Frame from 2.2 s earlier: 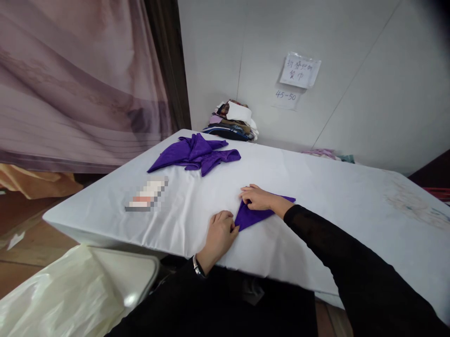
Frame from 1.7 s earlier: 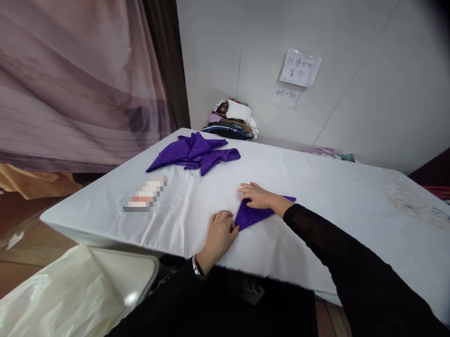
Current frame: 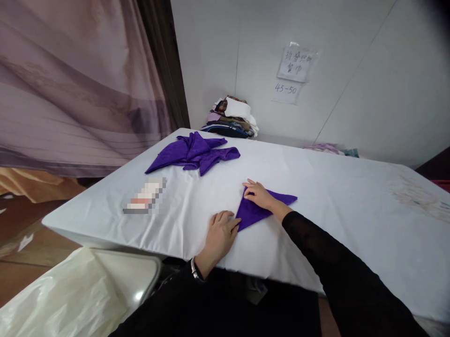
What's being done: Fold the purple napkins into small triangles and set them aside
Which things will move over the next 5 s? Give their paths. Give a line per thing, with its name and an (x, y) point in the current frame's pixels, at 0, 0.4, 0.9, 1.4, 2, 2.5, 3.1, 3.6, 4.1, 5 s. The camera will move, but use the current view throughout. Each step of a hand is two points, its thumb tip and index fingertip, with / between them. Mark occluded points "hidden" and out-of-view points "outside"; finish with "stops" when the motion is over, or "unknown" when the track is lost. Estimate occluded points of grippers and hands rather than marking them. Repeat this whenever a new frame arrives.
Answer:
right hand: (245, 198)/(244, 200) (246, 204)/(241, 205) (246, 201)/(242, 206) (244, 201)/(241, 205) (241, 209)/(238, 205) (245, 193)/(244, 188) (250, 194)/(243, 191) (248, 193)/(246, 195) (247, 187)/(244, 192) (243, 194)/(241, 184)

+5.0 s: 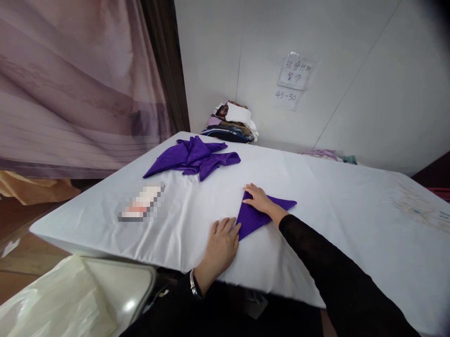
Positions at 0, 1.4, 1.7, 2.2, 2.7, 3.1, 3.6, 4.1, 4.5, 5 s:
right hand: (244, 201)/(242, 190) (241, 206)/(240, 193) (239, 221)/(236, 208) (240, 220)/(238, 207) (240, 219)/(237, 206) (240, 220)/(235, 207) (238, 223)/(233, 210) (239, 224)/(232, 210) (240, 224)/(232, 212) (252, 215)/(248, 204)

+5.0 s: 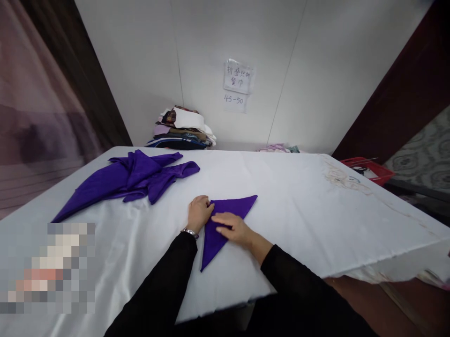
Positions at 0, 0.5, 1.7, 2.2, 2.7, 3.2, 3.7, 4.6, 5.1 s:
right hand: (220, 227)/(213, 217) (253, 198)/(252, 195) (255, 205)/(256, 208) (255, 206)/(256, 210) (256, 204)/(257, 209) (256, 203)/(255, 202) (246, 206)/(245, 205) (236, 215)/(234, 205) (243, 217)/(245, 204)

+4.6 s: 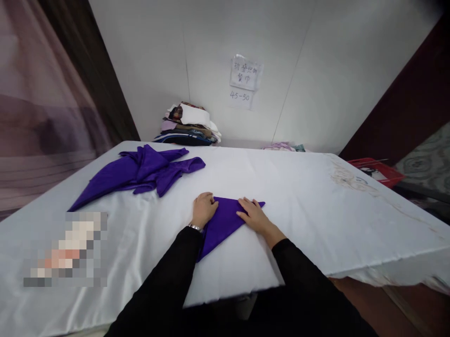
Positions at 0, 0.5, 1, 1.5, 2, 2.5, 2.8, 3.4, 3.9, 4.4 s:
purple napkin: (225, 220) (223, 220) (227, 217) (228, 215) (228, 216) (230, 214) (231, 215) (232, 219) (238, 210) (234, 210)
left hand: (216, 202)/(215, 205) (211, 203)/(211, 199) (243, 220)/(238, 207) unknown
right hand: (240, 211)/(238, 201) (247, 212)/(249, 201) unknown

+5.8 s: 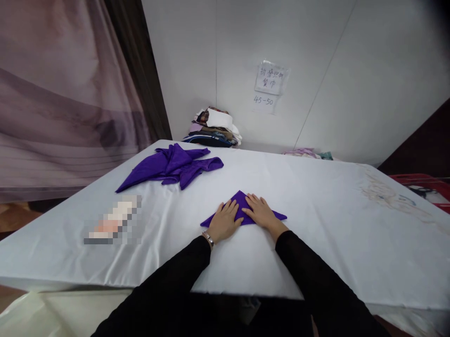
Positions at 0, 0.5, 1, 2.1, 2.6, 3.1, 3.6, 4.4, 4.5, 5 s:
left hand: (242, 218)/(240, 205) (202, 216)/(201, 206) (208, 222)/(205, 225) (254, 213)/(251, 202) (246, 206)/(238, 194) (239, 208)/(240, 195) (245, 206)/(239, 195) (238, 207)/(240, 195) (239, 206)/(239, 195) (254, 202)/(248, 192)
right hand: (242, 210)/(244, 198) (260, 209)/(260, 199) unknown

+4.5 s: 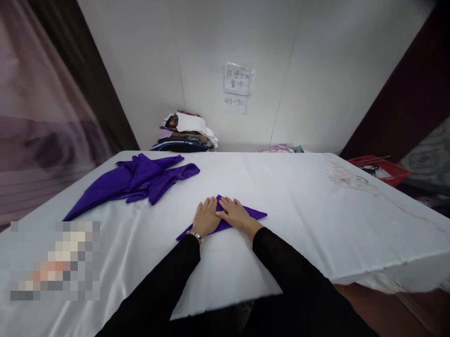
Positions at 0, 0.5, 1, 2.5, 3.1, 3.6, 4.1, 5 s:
purple napkin: (221, 215) (224, 217) (223, 217) (227, 219) (229, 218) (231, 216) (229, 219) (221, 217)
left hand: (220, 212)/(219, 200) (234, 205)/(228, 196) (217, 202)/(212, 195) (217, 226)/(211, 212) (227, 220)/(223, 207) (234, 222)/(227, 208) (233, 222)/(226, 207) (198, 227)/(195, 214)
right hand: (217, 213)/(218, 201) (226, 214)/(224, 200) (224, 215)/(226, 201) (232, 216)/(231, 204) (233, 216)/(230, 205) (242, 215)/(239, 208) unknown

